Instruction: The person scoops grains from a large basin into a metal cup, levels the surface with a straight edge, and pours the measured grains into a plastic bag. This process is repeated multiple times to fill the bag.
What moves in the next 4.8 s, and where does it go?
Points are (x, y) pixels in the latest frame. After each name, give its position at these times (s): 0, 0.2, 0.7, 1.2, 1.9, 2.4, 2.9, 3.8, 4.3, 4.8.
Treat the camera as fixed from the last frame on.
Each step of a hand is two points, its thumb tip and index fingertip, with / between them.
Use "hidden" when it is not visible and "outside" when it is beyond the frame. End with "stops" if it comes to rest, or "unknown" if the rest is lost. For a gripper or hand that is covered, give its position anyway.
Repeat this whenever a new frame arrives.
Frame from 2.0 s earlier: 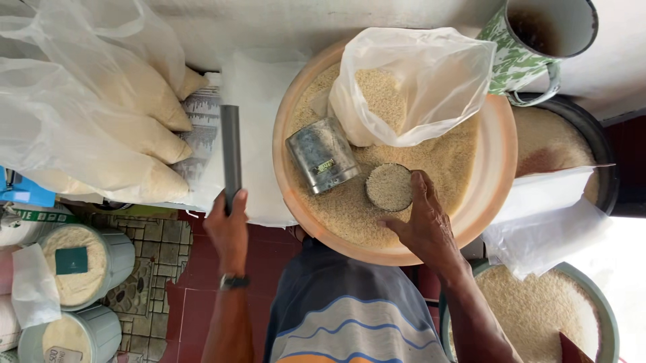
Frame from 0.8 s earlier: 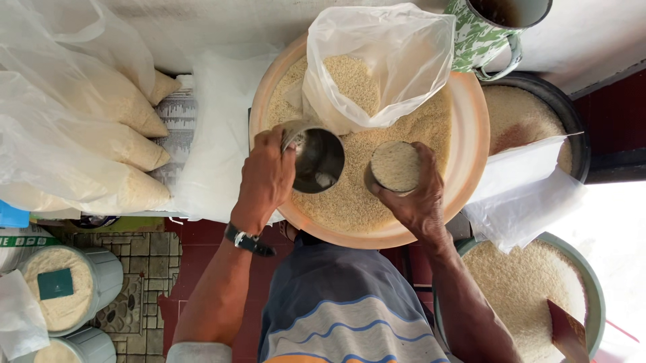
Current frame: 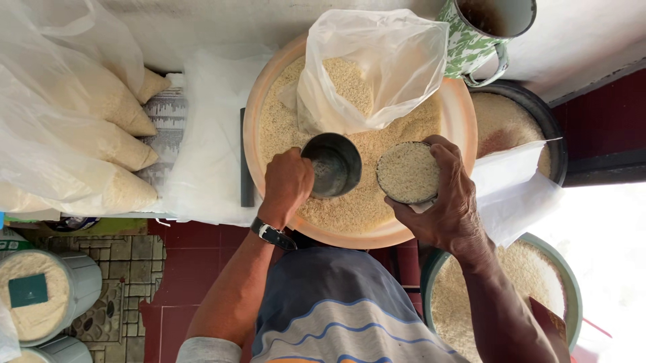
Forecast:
narrow dark measuring cup: (408, 174) (407, 172) (402, 161) (410, 149) (410, 138) (410, 137) (413, 134) (420, 128) (414, 126) (407, 126)
left hand: (303, 159)/(300, 160) (308, 163)/(306, 160) (296, 152)/(293, 151) (257, 157)/(244, 129) stops
right hand: (388, 196)/(430, 150) (392, 195)/(423, 148) (394, 188)/(417, 135) (413, 177)/(418, 121) (404, 168)/(405, 111) (409, 167)/(397, 113) (408, 158)/(397, 105) (402, 137)/(392, 107) (414, 143)/(380, 111) (384, 129)/(368, 117)

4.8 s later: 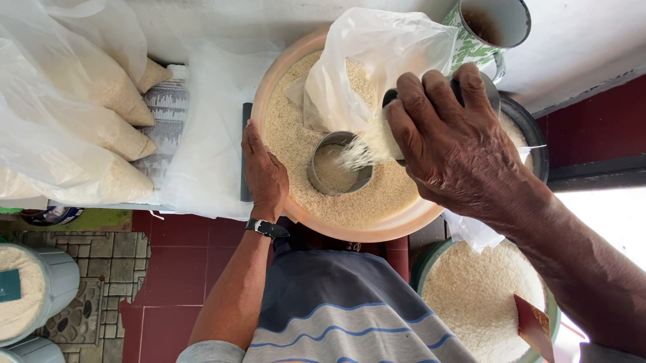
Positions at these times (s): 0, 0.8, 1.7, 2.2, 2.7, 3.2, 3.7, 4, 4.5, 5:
wide shiny metal cup: (340, 163) (340, 163) (340, 163) (340, 163) (340, 163) (340, 163) (340, 163) (337, 164) (309, 139) (305, 139)
narrow dark measuring cup: (436, 113) (431, 110) (416, 118) (418, 121) (420, 116) (421, 120) (498, 136) (453, 144) (374, 172) (357, 178)
left hand: (263, 147)/(249, 122) (262, 148)/(249, 121) (264, 149)/(250, 122) (263, 147)/(249, 123) (263, 147)/(249, 121) (262, 147)/(249, 122) (316, 149)/(300, 141) (315, 158)/(317, 154) (285, 135)/(283, 142) (384, 222)/(387, 219)
right hand: (413, 117)/(399, 105) (411, 121)/(395, 114) (389, 127)/(380, 127) (380, 132)/(377, 129) (374, 129)/(372, 126) (370, 149)/(358, 119) (463, 139)/(541, 116) (425, 160)/(474, 122) (357, 195)/(384, 149) (488, 82)/(506, 85)

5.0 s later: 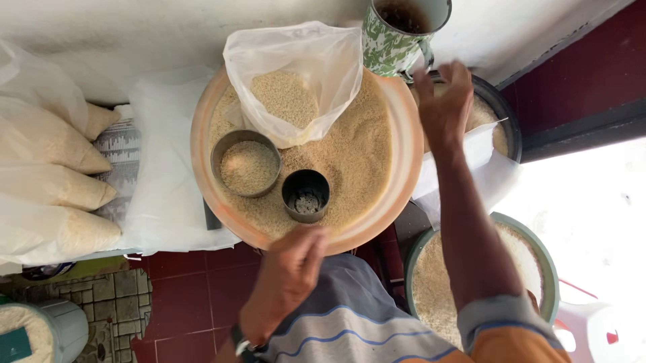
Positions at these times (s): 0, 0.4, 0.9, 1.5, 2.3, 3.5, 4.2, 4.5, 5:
narrow dark measuring cup: (305, 195) (305, 195) (305, 195) (305, 195) (311, 187) (328, 184) stops
green and white enamel mug: (403, 30) (401, 47) (368, 123) (357, 157) (381, 151) (389, 139) (396, 139) (397, 140) (391, 142)
left hand: (324, 239)/(332, 234) (360, 232)/(344, 204) (360, 217)/(333, 193) (358, 201)/(343, 170) (323, 213)/(302, 214) (307, 189)/(299, 186) (286, 207)/(285, 205) (286, 207)/(286, 207) (288, 208)/(287, 213)
right hand: (419, 70)/(440, 70) (416, 65)/(427, 89) (377, 171)/(376, 175) (373, 172)/(384, 175) (396, 168)/(412, 180) (392, 178)/(420, 201) (395, 179)/(426, 207) (395, 180)/(423, 210) (390, 183)/(418, 212)

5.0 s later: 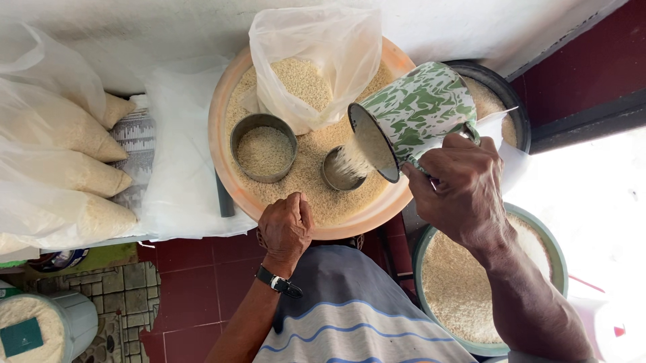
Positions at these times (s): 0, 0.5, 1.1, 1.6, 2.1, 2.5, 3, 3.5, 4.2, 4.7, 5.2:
green and white enamel mug: (413, 118) (418, 116) (406, 118) (411, 116) (404, 116) (401, 113) (402, 114) (413, 108) (404, 101) (442, 29) outside
right hand: (408, 162)/(435, 190) (411, 159)/(440, 191) (404, 164)/(438, 198) (406, 163)/(435, 195) (401, 168)/(425, 194) (401, 167)/(420, 195) (401, 168)/(419, 197) (424, 143)/(445, 157) (420, 121)/(432, 142) (453, 59)/(470, 86) (420, 18)/(426, 35)

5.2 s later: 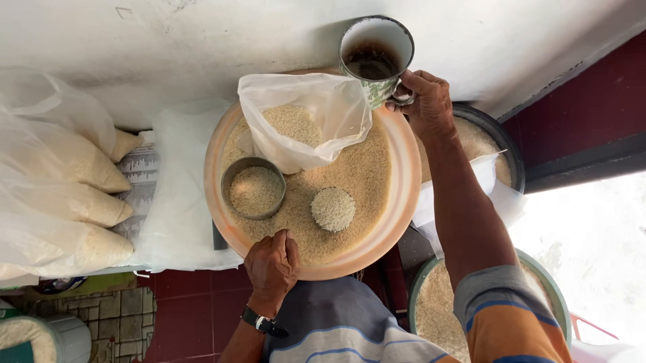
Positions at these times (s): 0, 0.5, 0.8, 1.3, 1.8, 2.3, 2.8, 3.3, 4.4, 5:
gray leveling pipe: (218, 235) (218, 235) (218, 235) (212, 197) (136, 244) (347, 234) (346, 219) (320, 194) (210, 211) (203, 221)
left hand: (291, 237)/(288, 231) (284, 252)/(285, 236) (194, 245)/(188, 237) (231, 227)/(214, 223) (172, 280)/(158, 284) (326, 263)/(316, 243) (318, 243)/(312, 230) (301, 229)/(293, 218) (213, 229)/(201, 219) (302, 239)/(304, 223)
right hand: (401, 73)/(406, 88) (443, 101)/(437, 99) (339, 202)/(335, 198) (346, 216)/(360, 196) (402, 204)/(401, 195) (385, 203)/(382, 197) (379, 198)/(388, 184) (341, 155)/(346, 161) (316, 239)/(334, 187) (325, 232)/(348, 183)

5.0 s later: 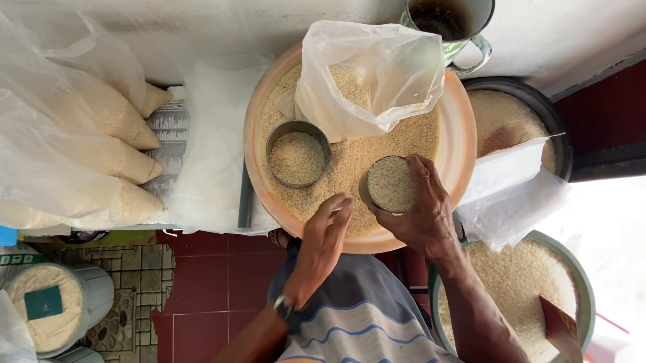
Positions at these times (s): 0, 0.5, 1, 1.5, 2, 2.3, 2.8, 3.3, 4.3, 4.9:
wide shiny metal cup: (298, 154) (298, 154) (298, 154) (308, 156) (319, 163) (311, 164) (302, 168) stops
narrow dark measuring cup: (390, 185) (394, 189) (380, 176) (383, 169) (381, 165) (372, 161) (358, 154) (362, 151) (360, 145) (359, 142)
left hand: (349, 210)/(348, 194) (357, 183)/(371, 184) (270, 194)/(282, 194) (283, 149)/(282, 150) (294, 167)/(291, 164) (274, 159)/(278, 163) (256, 178)/(248, 154) stops
right hand: (371, 205)/(405, 155) (365, 219)/(435, 163) (355, 202)/(412, 145) (360, 197)/(409, 136) (365, 189)/(401, 131) (359, 184)/(391, 127) (344, 178)/(371, 114) (355, 178)/(371, 115) (357, 176)/(360, 113) (357, 167)/(354, 110)

